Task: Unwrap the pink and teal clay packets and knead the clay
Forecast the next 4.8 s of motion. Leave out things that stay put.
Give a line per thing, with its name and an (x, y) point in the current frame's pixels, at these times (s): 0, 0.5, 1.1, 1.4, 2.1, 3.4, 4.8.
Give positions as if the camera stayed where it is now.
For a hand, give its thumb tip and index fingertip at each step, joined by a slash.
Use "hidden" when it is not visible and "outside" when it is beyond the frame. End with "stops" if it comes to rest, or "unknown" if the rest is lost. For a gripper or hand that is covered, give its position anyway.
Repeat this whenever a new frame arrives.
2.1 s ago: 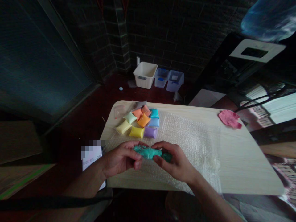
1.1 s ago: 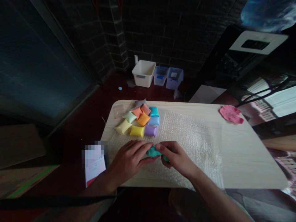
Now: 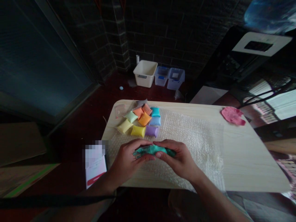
teal clay: (156, 149) (156, 146) (156, 150) (155, 150) (156, 151) (151, 155) (156, 154)
clear plastic clay wrapper: (146, 150) (146, 147) (143, 148) (143, 148) (143, 148) (141, 154) (147, 157)
left hand: (155, 155)/(153, 145) (146, 140)/(148, 149) (151, 144)/(151, 144) (151, 144)/(151, 144) (151, 146)/(151, 144) (157, 166)/(151, 151) (158, 163)/(158, 148)

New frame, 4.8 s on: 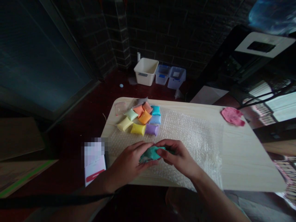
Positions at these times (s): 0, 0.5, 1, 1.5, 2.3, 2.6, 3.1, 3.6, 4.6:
teal clay: (156, 152) (157, 153) (158, 153) (157, 153) (156, 166) (155, 162) (152, 158) (153, 144) (159, 144)
clear plastic clay wrapper: (147, 155) (148, 154) (150, 156) (149, 155) (148, 170) (147, 165) (145, 160) (145, 144) (146, 141)
left hand: (158, 162)/(157, 147) (157, 161)/(159, 144) (157, 165)/(160, 143) (157, 164)/(160, 144) (157, 182)/(163, 152) (152, 170)/(160, 148) (148, 167)/(155, 148) (149, 150)/(153, 135) (142, 141)/(143, 146)
right hand: (157, 151)/(153, 149) (156, 160)/(152, 151) (156, 156)/(153, 153) (157, 159)/(154, 153) (151, 174)/(151, 165) (154, 168)/(150, 161) (148, 169)/(147, 161) (153, 147)/(153, 147) (163, 144)/(163, 150)

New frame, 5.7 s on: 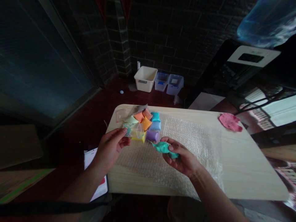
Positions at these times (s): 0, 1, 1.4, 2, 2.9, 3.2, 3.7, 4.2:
teal clay: (165, 149) (166, 148) (170, 148) (174, 153) (168, 159) (169, 160) (166, 168) (165, 170)
clear plastic clay wrapper: (136, 132) (146, 141) (148, 138) (149, 139) (149, 150) (150, 151) (149, 157) (150, 157)
left hand: (129, 131)/(127, 131) (140, 140)/(140, 139) (144, 140)/(143, 143) (145, 141)/(143, 144) (145, 144)/(147, 152) (146, 144)/(147, 152) (147, 147)/(146, 159) (146, 146)/(145, 156)
right hand: (169, 148)/(163, 141) (162, 151)/(163, 146) (164, 143)/(164, 144) (173, 133)/(170, 151) (157, 153)/(153, 156) (159, 162)/(154, 151) (155, 174)/(146, 156) (157, 176)/(148, 159)

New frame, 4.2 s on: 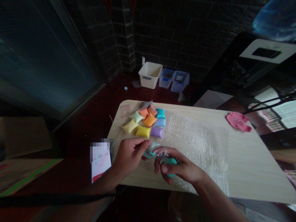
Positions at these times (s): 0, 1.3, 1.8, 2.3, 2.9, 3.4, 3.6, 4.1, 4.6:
teal clay: (171, 166) (173, 169) (167, 169) (162, 168) (165, 172) (169, 171) stops
clear plastic clay wrapper: (155, 152) (152, 145) (153, 147) (154, 152) (153, 154) (153, 150) (151, 148) (153, 154) (151, 149)
left hand: (151, 141)/(150, 151) (148, 138)/(149, 145) (148, 137)/(148, 148) (149, 142)/(149, 151) (149, 145)/(150, 151) (147, 141)/(149, 145) (145, 141)/(147, 144) (149, 145)/(150, 148) (144, 140)/(145, 143)
right hand: (162, 171)/(153, 154) (170, 162)/(150, 144) (158, 172)/(147, 149) (150, 178)/(145, 159) (155, 174)/(149, 158) (163, 163)/(148, 150) (165, 158)/(148, 147) (168, 164)/(154, 154) (164, 161)/(146, 146)

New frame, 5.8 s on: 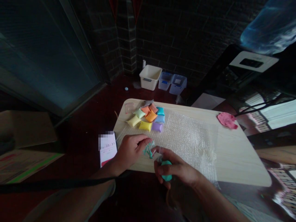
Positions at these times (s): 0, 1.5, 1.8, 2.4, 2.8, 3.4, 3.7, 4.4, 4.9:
teal clay: (166, 170) (164, 165) (164, 165) (164, 167) (165, 164) (164, 165) (166, 164) (162, 158) (163, 155)
clear plastic clay wrapper: (152, 150) (155, 144) (153, 147) (151, 145) (150, 147) (151, 147) (151, 144) (154, 144) (154, 140)
left hand: (150, 139)/(151, 145) (149, 135)/(149, 139) (151, 138)/(150, 142) (149, 136)/(149, 139) (149, 136)/(149, 138) (149, 137)/(148, 139) (148, 134)/(147, 139) (153, 135)/(151, 143) (150, 132)/(149, 139)
right hand: (157, 172)/(148, 154) (158, 158)/(149, 144) (153, 163)/(150, 150) (159, 160)/(149, 148) (162, 156)/(151, 147) (162, 155)/(148, 147) (163, 152)/(147, 142) (158, 144)/(153, 149) (158, 146)/(148, 143)

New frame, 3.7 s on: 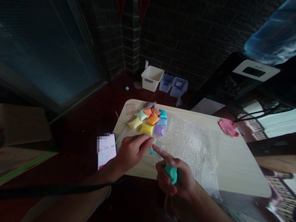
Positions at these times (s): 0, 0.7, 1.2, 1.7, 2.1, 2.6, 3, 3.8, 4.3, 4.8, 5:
teal clay: (171, 173) (165, 165) (166, 163) (166, 163) (165, 163) (166, 165) (166, 165) (166, 168) (167, 167) (165, 166) (164, 164)
clear plastic clay wrapper: (155, 150) (157, 150) (158, 146) (155, 147) (156, 146) (154, 146) (153, 147) (149, 148) (148, 146) (149, 146) (150, 150)
left hand: (152, 139)/(151, 145) (156, 140)/(154, 149) (153, 137)/(152, 143) (152, 138)/(152, 142) (152, 137)/(151, 141) (151, 137)/(149, 141) (151, 139)/(149, 143) (148, 136)/(146, 140) (148, 137)/(145, 142) (146, 133)/(141, 142) (148, 136)/(143, 145)
right hand: (167, 160)/(150, 147) (161, 151)/(156, 155) (161, 152)/(151, 148) (161, 154)/(153, 148) (161, 157)/(154, 148) (161, 157)/(151, 147) (160, 161)/(147, 149) (162, 161)/(145, 148) (163, 156)/(145, 148) (160, 154)/(147, 142) (158, 154)/(146, 146)

